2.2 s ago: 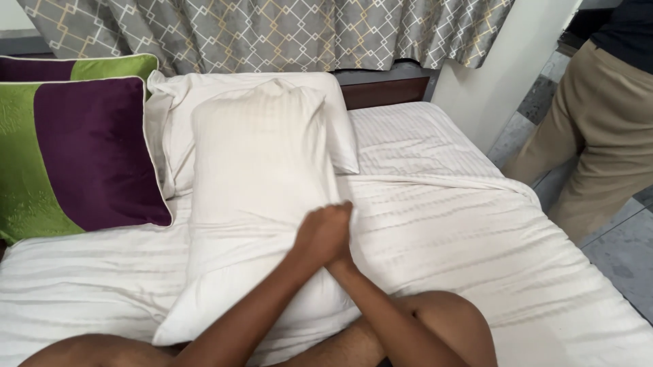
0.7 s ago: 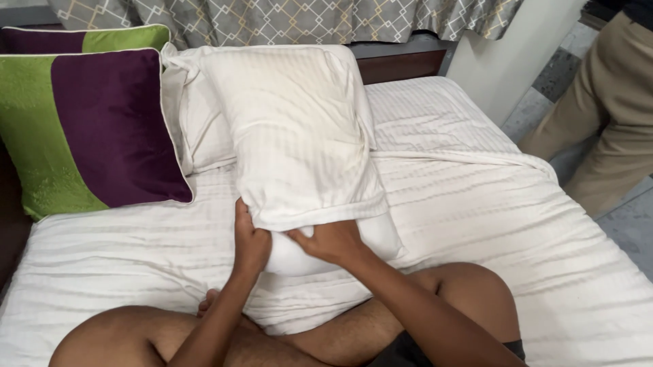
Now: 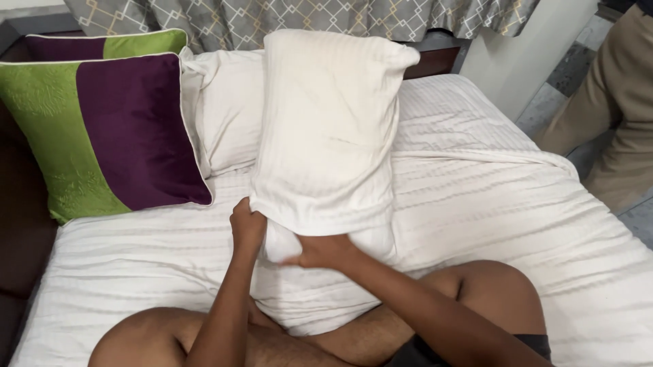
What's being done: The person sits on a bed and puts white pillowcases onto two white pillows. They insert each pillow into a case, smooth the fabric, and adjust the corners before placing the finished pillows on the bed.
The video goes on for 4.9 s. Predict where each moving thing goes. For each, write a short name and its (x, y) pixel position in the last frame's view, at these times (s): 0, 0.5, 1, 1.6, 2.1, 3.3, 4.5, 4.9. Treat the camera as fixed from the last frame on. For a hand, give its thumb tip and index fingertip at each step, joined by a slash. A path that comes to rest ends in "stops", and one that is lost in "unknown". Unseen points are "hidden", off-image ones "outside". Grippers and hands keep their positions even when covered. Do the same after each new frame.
white pillow in striped pillowcase: (329, 148) (332, 136) (334, 135) (332, 135) (329, 132) (324, 116) (332, 130) (316, 132)
left hand: (255, 208)/(257, 198) (274, 196)/(268, 180) (279, 212)/(278, 205) (281, 230)/(259, 188) (272, 216)/(278, 191) (308, 202)/(276, 167) (376, 222)/(379, 179) (347, 197)/(349, 171)
right hand: (281, 256)/(286, 208) (313, 213)/(311, 194) (307, 210)/(293, 192) (303, 220)/(285, 209) (356, 226)/(356, 191) (365, 191)/(380, 167) (376, 177)/(363, 171) (358, 187)/(349, 179)

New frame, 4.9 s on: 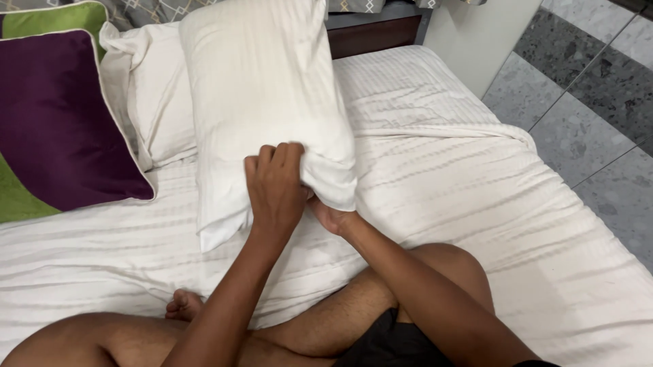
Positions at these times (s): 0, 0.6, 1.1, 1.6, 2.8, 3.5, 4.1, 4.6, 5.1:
white pillow in striped pillowcase: (269, 114) (292, 102) (277, 113) (261, 108) (255, 131) (260, 145) (279, 147) (285, 142) (367, 38)
left hand: (300, 183)/(300, 155) (240, 177)/(230, 175) (227, 199)/(213, 171) (237, 214)/(215, 174) (206, 256)/(217, 255) (207, 162)/(203, 168) (202, 157)/(211, 175) (224, 167)/(206, 168) (295, 11)/(296, 1)
right hand: (320, 172)/(311, 163) (358, 141)/(346, 132) (318, 157)/(294, 149) (307, 156)/(292, 157) (353, 219)/(341, 216) (318, 137)/(314, 146) (324, 149)/(339, 174) (345, 129)/(345, 136) (401, 69)/(404, 65)

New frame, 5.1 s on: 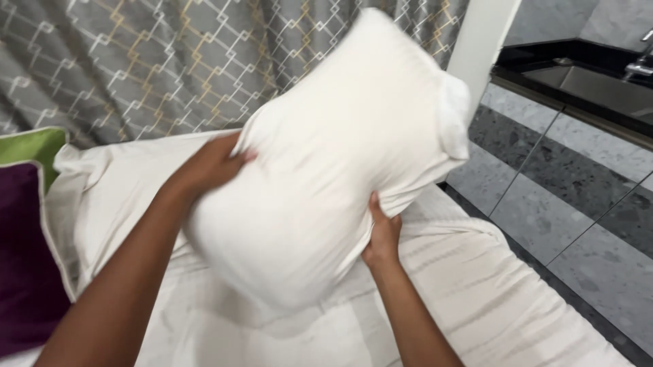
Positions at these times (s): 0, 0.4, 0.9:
white pillow in striped pillowcase: (332, 173) (372, 154) (355, 152)
left hand: (258, 155)/(259, 144) (344, 122)/(334, 106) (346, 170)/(347, 146)
right hand: (369, 196)/(372, 188) (384, 177)/(383, 180) (374, 183)/(374, 187)

